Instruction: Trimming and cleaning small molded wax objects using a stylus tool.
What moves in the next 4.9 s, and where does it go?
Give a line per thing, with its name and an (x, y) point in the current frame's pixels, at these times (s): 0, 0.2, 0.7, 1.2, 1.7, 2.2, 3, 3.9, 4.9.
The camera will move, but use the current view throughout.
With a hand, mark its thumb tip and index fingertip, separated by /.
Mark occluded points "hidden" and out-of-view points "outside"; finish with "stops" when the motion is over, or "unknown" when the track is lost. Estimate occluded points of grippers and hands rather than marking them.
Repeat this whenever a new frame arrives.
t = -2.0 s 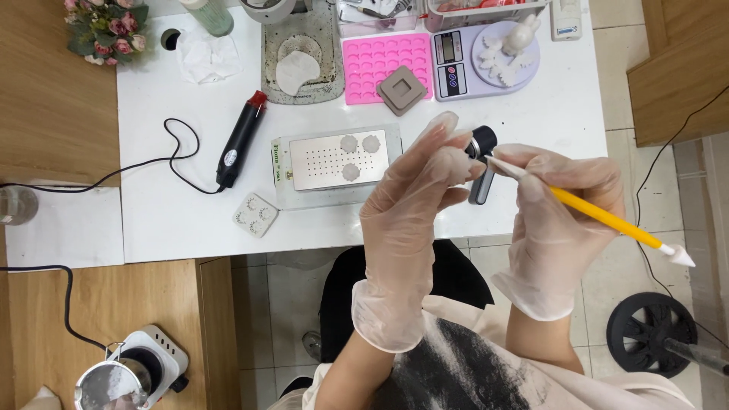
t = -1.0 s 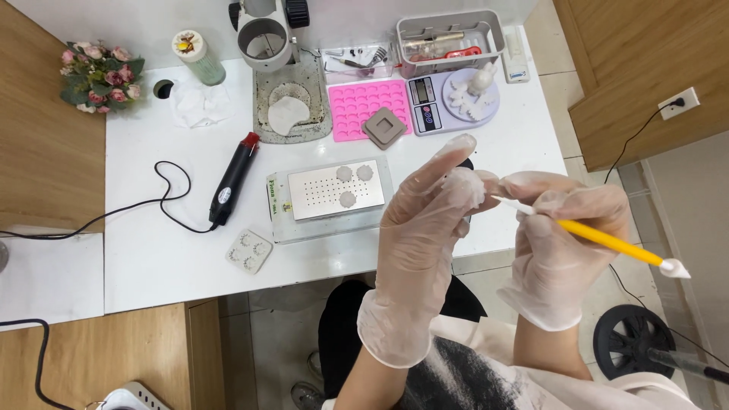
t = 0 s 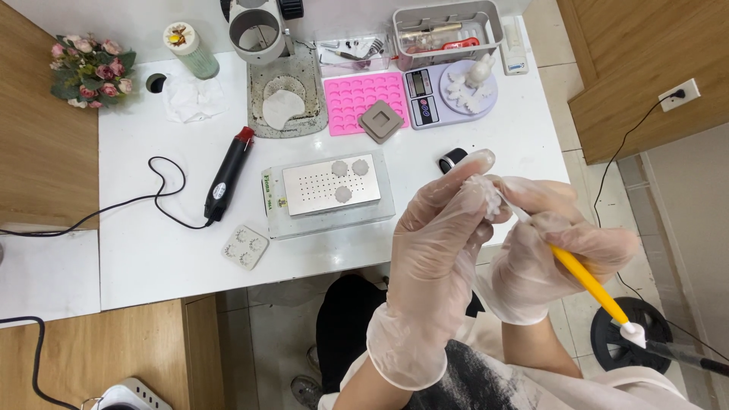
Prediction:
yellow sculpting stylus with white tips: (569, 263) (572, 261) (567, 229) (516, 243) (549, 244) (603, 251) (563, 238) (554, 248) (546, 252)
small white wax flower: (484, 197) (483, 199) (436, 164) (390, 142) (388, 144) (422, 183) (437, 181) (453, 194) (445, 193)
left hand: (472, 196)/(485, 165) (471, 198)/(483, 165) (420, 168)/(431, 144) (372, 147)/(398, 116) (373, 153)/(388, 124) (407, 182)/(419, 149) (427, 183)/(432, 148) (447, 195)/(442, 170) (435, 196)/(440, 168)
right hand: (524, 205)/(568, 223) (521, 211)/(563, 221) (526, 204)/(543, 209) (438, 228)/(461, 237) (464, 231)/(483, 243) (537, 214)/(563, 220) (491, 204)/(524, 205) (502, 214)/(534, 227) (486, 209)/(519, 227)

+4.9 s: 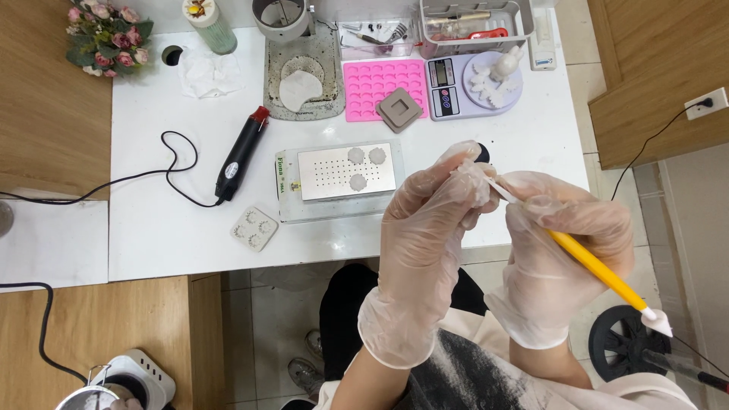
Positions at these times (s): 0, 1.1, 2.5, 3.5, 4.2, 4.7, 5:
yellow sculpting stylus with white tips: (575, 251) (586, 247) (596, 248) (503, 114) (421, 83) (429, 81) (459, 74)
small white wax flower: (474, 182) (472, 181) (497, 176) (422, 151) (343, 129) (348, 127) (352, 104)
left hand: (464, 184)/(469, 156) (462, 180)/(466, 151) (482, 176)/(496, 157) (410, 156)/(423, 135) (330, 131)/(345, 115) (334, 131)/(349, 113) (341, 112)/(356, 94)
right hand: (515, 201)/(548, 222) (512, 195)/(543, 206) (532, 193)/(565, 210) (467, 94)/(476, 96) (400, 91)/(404, 92) (409, 87)/(414, 87) (442, 85)/(438, 86)

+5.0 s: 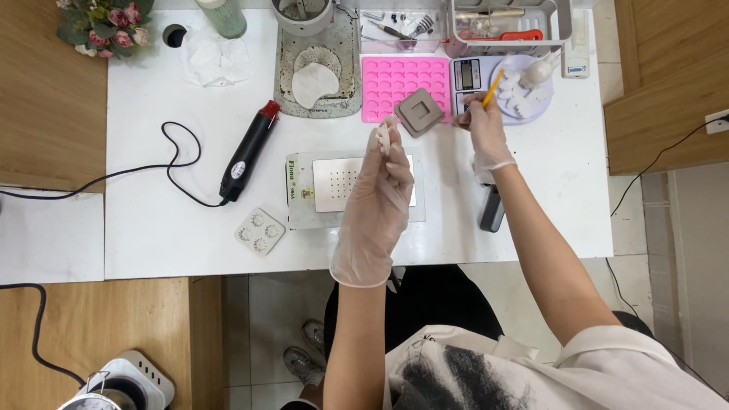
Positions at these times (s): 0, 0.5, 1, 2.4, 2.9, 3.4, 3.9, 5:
yellow sculpting stylus with white tips: (491, 92) (427, 104) (427, 81) (349, 245) (370, 231) (352, 230) (368, 231) (379, 221)
small white wax flower: (383, 138) (289, 173) (261, 184) (316, 158) (311, 161) (313, 165) (320, 165) (323, 201)
gray square silicone mold: (419, 112) (415, 116) (398, 99) (337, 185) stops
left hand: (371, 148)/(388, 125) (283, 180)/(296, 147) (254, 193)/(263, 160) (311, 159)/(316, 145) (307, 161)/(309, 149) (306, 162)/(314, 152) (313, 164)/(317, 152) (318, 198)/(318, 190)
right hand: (472, 103)/(466, 102) (407, 131)/(433, 118) (395, 139)/(414, 104) (335, 237)/(323, 219) (352, 219)/(342, 207) (333, 218)/(319, 204) (346, 222)/(333, 210) (351, 216)/(350, 205)

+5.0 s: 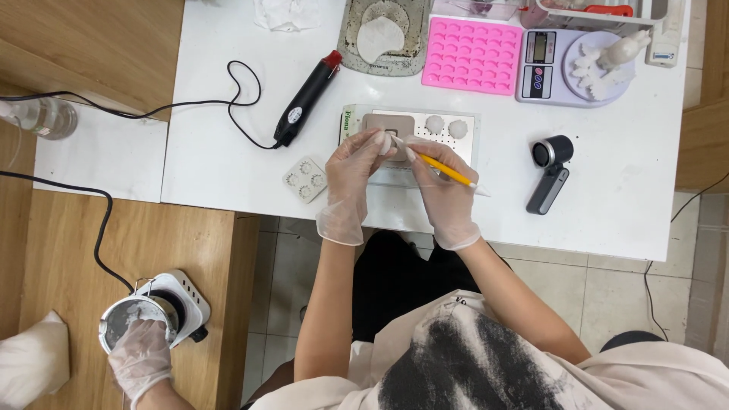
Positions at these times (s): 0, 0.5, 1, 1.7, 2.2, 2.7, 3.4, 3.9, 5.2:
yellow sculpting stylus with white tips: (440, 166) (426, 160) (555, 175) (651, 219) (588, 186) (530, 164) (486, 138) (481, 126) (458, 131)
small white wax flower: (384, 142) (373, 146) (450, 147) (537, 162) (473, 151) (434, 145) (412, 129) (410, 120) (397, 128)
left hand: (380, 137)/(380, 131) (373, 141)/(370, 133) (448, 151)/(446, 123) (529, 171)/(526, 135) (468, 164)/(465, 139) (429, 149)/(427, 129) (407, 127)/(411, 118) (404, 119)/(405, 106) (394, 135)/(389, 120)
right hand: (412, 158)/(413, 146) (404, 152)/(405, 143) (507, 156)/(519, 147) (585, 181)/(611, 189) (519, 162)/(545, 170) (474, 146)/(492, 151) (440, 130)/(454, 128) (434, 119)/(446, 115) (417, 124)/(427, 126)

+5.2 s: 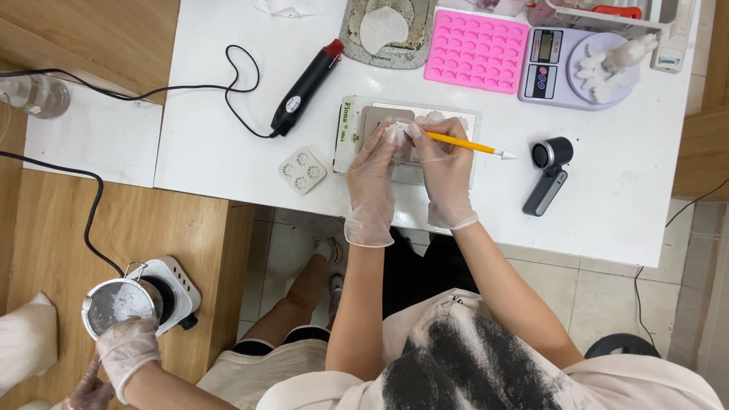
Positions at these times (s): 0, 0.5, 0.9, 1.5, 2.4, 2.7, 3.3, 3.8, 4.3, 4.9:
yellow sculpting stylus with white tips: (457, 141) (452, 142) (455, 133) (439, 125) (463, 139) (463, 141) (461, 138) (451, 128) (443, 126) (457, 134)
small white wax flower: (395, 133) (391, 137) (376, 137) (362, 140) (387, 136) (389, 138) (390, 135) (379, 129) (370, 131) (386, 132)
left hand: (391, 140)/(387, 124) (386, 138)/(387, 123) (372, 139)/(372, 127) (358, 145)/(357, 131) (384, 142)/(378, 127) (386, 140)/(382, 126) (386, 138)/(384, 124) (375, 133)/(373, 119) (365, 134)/(364, 120) (379, 135)/(379, 125)
right hand: (415, 131)/(425, 134) (418, 129)/(422, 133) (417, 125)/(423, 129) (401, 126)/(407, 131) (426, 128)/(430, 136) (423, 133)/(429, 141) (421, 130)/(429, 136) (413, 124)/(418, 131) (405, 126)/(409, 130) (417, 128)/(422, 136)

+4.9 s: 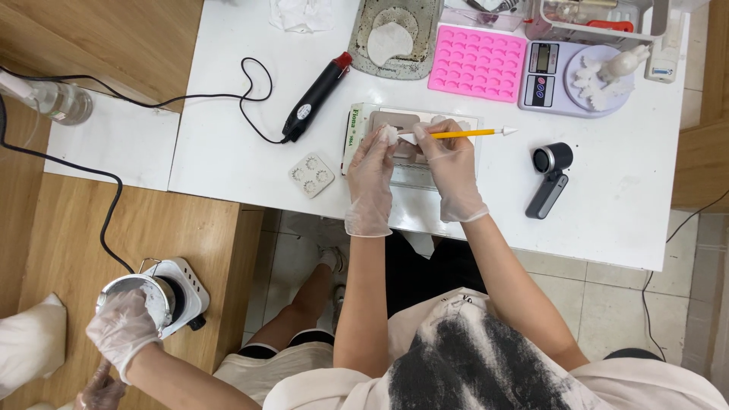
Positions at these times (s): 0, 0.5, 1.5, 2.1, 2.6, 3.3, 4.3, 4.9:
small white wax flower: (390, 134) (398, 136) (392, 140) (388, 138) (372, 139) (381, 142) (395, 139) (396, 136)
left hand: (383, 137)/(383, 128) (392, 139)/(389, 125) (388, 144)/(385, 129) (382, 142)/(382, 127) (364, 138)/(367, 129) (374, 143)/(378, 130) (393, 137)/(390, 130) (390, 136)/(391, 126)

